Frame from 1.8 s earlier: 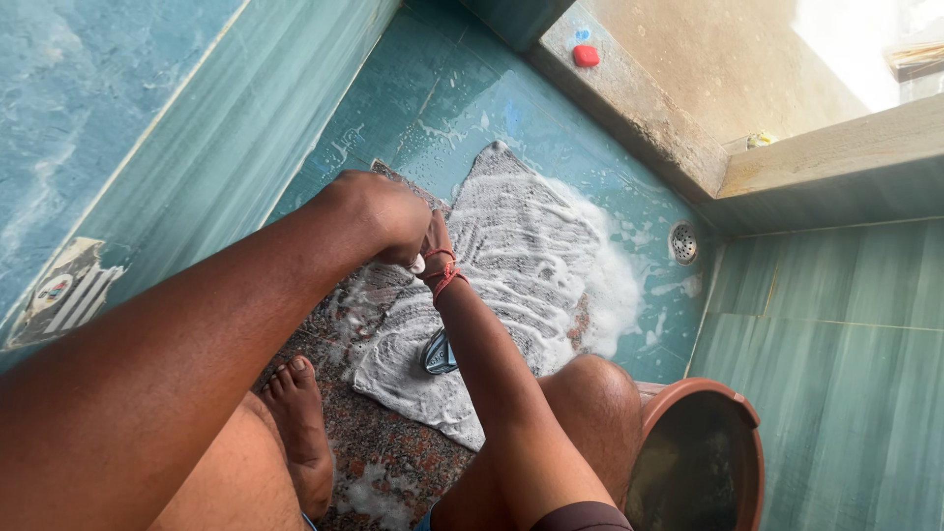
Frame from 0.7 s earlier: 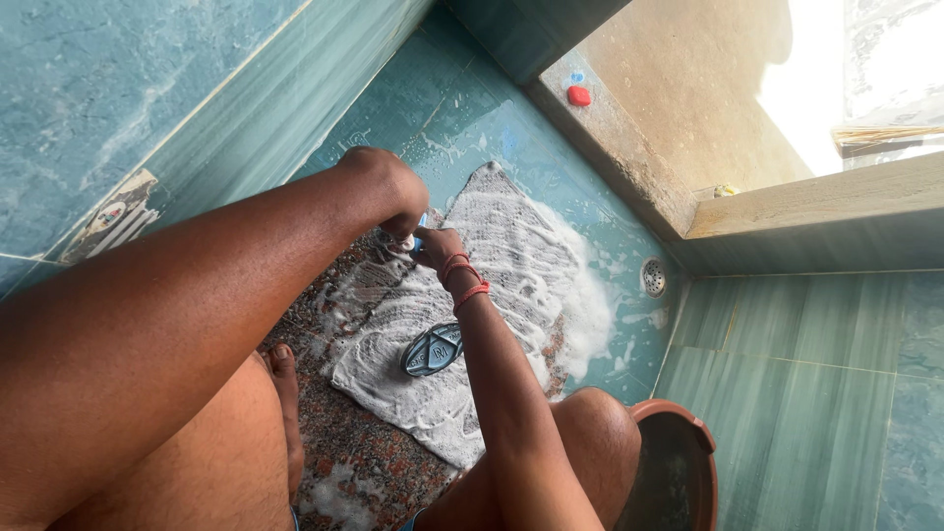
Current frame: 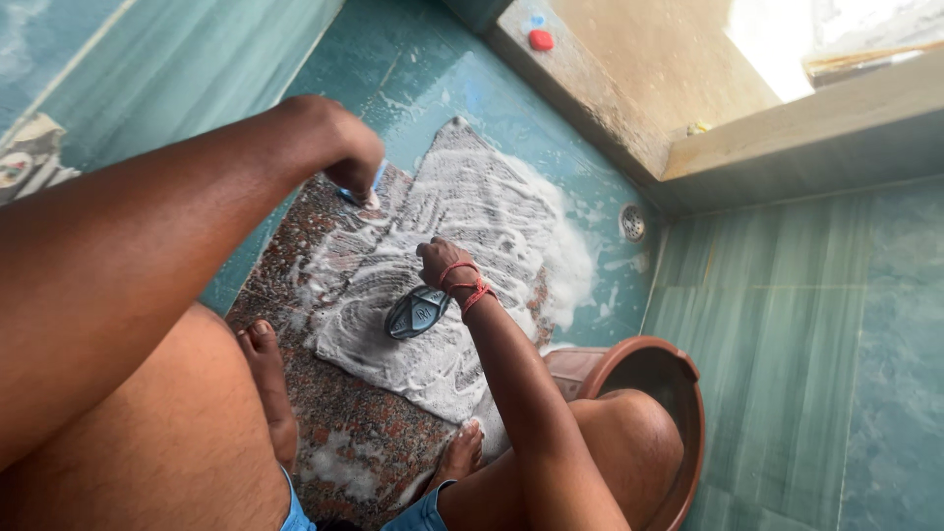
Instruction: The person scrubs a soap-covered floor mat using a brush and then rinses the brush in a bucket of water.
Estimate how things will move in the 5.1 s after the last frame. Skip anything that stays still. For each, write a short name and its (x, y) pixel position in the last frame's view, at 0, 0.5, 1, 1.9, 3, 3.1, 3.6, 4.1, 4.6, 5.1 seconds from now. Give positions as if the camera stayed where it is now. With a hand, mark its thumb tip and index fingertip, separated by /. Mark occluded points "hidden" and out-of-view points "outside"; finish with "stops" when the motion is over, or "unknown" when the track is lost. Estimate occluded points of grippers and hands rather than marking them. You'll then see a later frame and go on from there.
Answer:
dark oval scrub brush: (417, 311) (414, 318) (448, 291) (658, 339) (582, 300) (583, 302) (576, 315) (575, 282) (572, 303) (591, 317)
left hand: (352, 205)/(340, 185) (342, 215)/(331, 189) (335, 234)/(342, 199) (548, 329)/(545, 292) (510, 309)/(534, 257) (504, 304)/(541, 259) (518, 311)/(520, 280) (520, 248)/(516, 269) (532, 250)/(513, 280) (554, 271)/(525, 296)
right hand: (423, 273)/(416, 256) (434, 302)/(437, 292) (458, 287)/(458, 275) (597, 340)/(618, 326) (618, 337)/(608, 342) (615, 358)/(608, 375) (614, 309)/(592, 305) (598, 359)/(593, 376) (581, 308)/(585, 293) (571, 313)/(576, 294)

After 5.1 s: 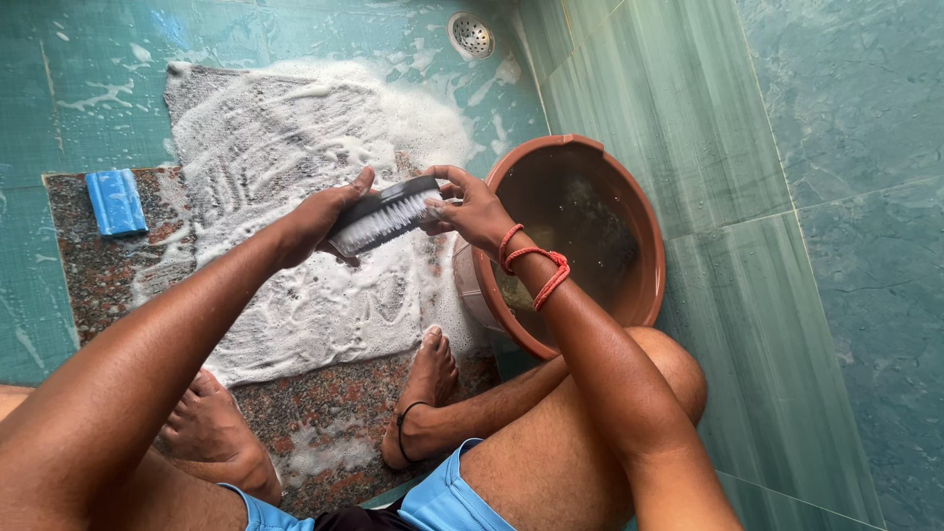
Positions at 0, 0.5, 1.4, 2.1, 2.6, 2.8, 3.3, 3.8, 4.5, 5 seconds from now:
dark oval scrub brush: (383, 217) (377, 195) (367, 186) (366, 188) (366, 183) (364, 175) (355, 156) (332, 163) (342, 170) (341, 172)
left hand: (369, 178)/(382, 217) (379, 202)/(373, 218) (364, 209)/(360, 179) (352, 207)/(343, 175) (362, 196)/(346, 167) (359, 186)/(354, 161) (349, 173)/(337, 129) (330, 168)/(320, 156) (336, 188)/(329, 169) (337, 185)/(327, 168)
right hand: (426, 201)/(421, 177) (522, 190)/(530, 191) (517, 201)/(526, 210) (489, 175)/(490, 178) (464, 156)/(445, 171) (445, 157)/(435, 157) (504, 177)/(500, 201) (496, 177)/(498, 176) (415, 171)/(413, 171) (485, 190)/(492, 214)

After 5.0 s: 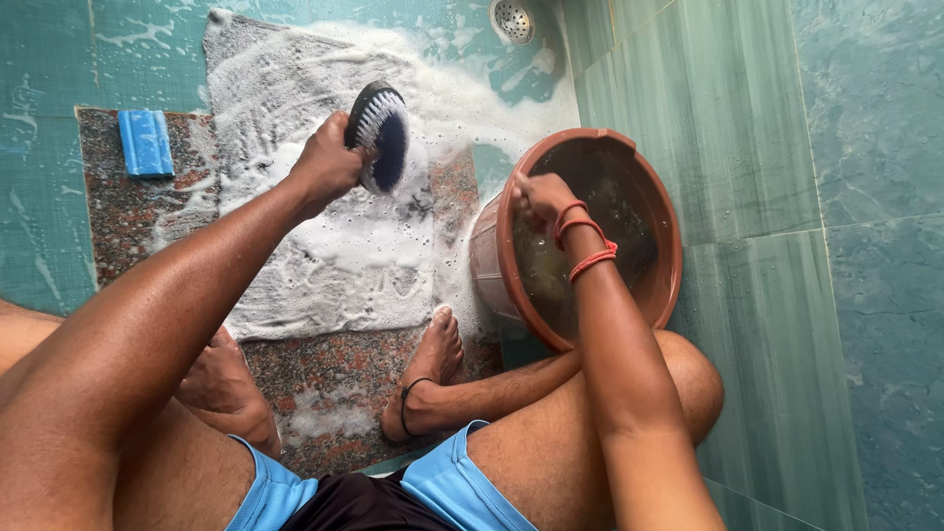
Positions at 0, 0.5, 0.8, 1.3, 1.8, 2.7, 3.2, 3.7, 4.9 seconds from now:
dark oval scrub brush: (379, 137) (395, 154) (396, 151) (394, 145) (391, 140) (314, 128) (365, 162) (365, 153) (365, 150)
left hand: (374, 150)/(365, 131) (381, 145)/(381, 118) (383, 144)/(382, 122) (381, 140)/(379, 122) (378, 132)/(376, 111) (310, 135)/(286, 113) (354, 173)/(342, 151) (345, 174)/(337, 139) (366, 175)/(341, 152)
right hand: (514, 176)/(518, 200) (458, 165)/(456, 163) (418, 199)/(421, 192) (424, 184)/(426, 188) (424, 176)/(422, 178) (526, 173)/(536, 176) (517, 132)/(507, 148) (531, 161)/(531, 154) (538, 174)/(535, 188)

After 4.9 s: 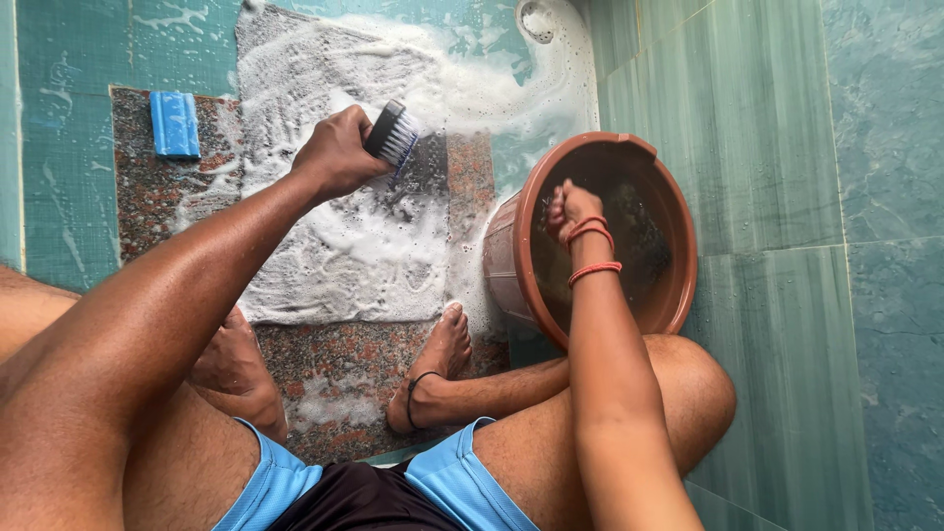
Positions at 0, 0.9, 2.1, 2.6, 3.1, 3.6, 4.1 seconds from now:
dark oval scrub brush: (391, 140) (441, 160) (389, 104) (358, 120) (358, 109) (340, 116) (363, 111)
left hand: (390, 165)/(367, 141) (409, 164)/(411, 133) (348, 82)/(366, 24) (358, 169)/(345, 105) (366, 154)/(355, 93) (371, 158)/(358, 105) (348, 135)/(334, 93)
right hand: (558, 176)/(553, 189) (457, 192)/(450, 131) (386, 154)/(399, 32) (369, 151)/(373, 55) (375, 131)/(372, 47) (372, 117)/(357, 56) (357, 147)/(361, 62)

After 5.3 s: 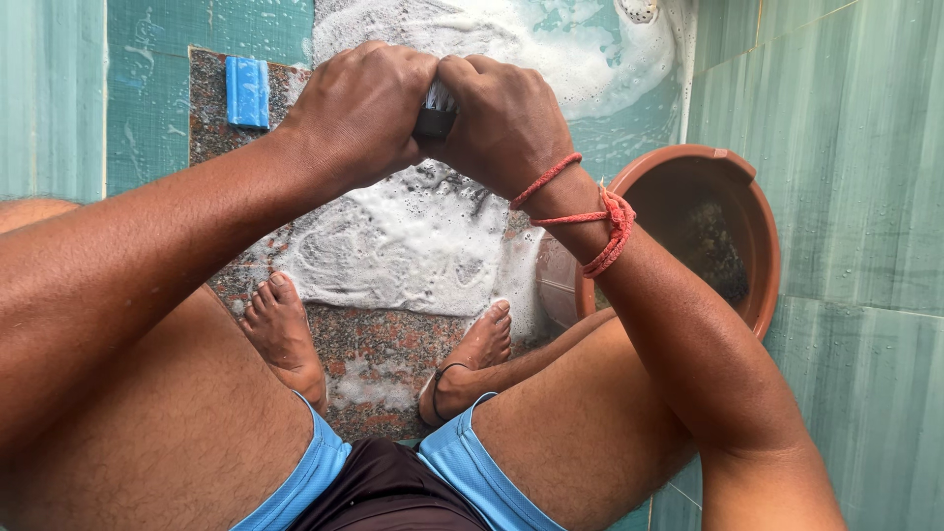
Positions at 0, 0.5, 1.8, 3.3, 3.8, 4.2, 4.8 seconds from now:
dark oval scrub brush: (435, 111) (436, 110) (432, 111) (439, 52) (441, 82) (436, 91) (433, 112)
left hand: (415, 135)/(412, 85) (417, 127)/(425, 62) (414, 139)/(411, 99) unknown
right hand: (409, 139)/(447, 90) (410, 133)/(442, 82) (409, 157)/(451, 105) (437, 96)/(468, 9) (435, 135)/(445, 21) (410, 155)/(428, 20) (422, 152)/(439, 18)

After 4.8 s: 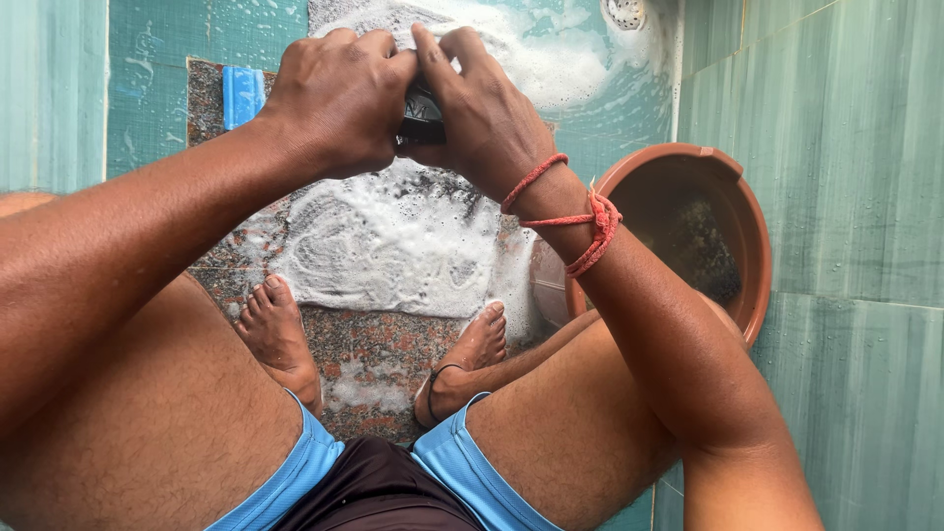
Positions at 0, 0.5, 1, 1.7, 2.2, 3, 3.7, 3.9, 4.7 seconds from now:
dark oval scrub brush: (420, 115) (426, 109) (419, 108) (429, 107) (441, 118) (433, 102) (430, 110) (434, 122) (427, 137)
left hand: (398, 141)/(391, 74) (394, 120)/(406, 56) (390, 122)/(405, 38) (397, 114)/(404, 35) (406, 89)/(419, 46) (416, 147)/(429, 30) (429, 131)/(393, 79) (428, 149)/(397, 99) (404, 159)/(386, 97)
right hand: (410, 154)/(421, 24) (422, 146)/(433, 27) (412, 132)/(434, 17) (436, 132)/(427, 20) (427, 164)/(448, 71) (423, 157)/(463, 67) (414, 119)/(438, 75) (408, 126)/(460, 110) (406, 133)/(456, 124)

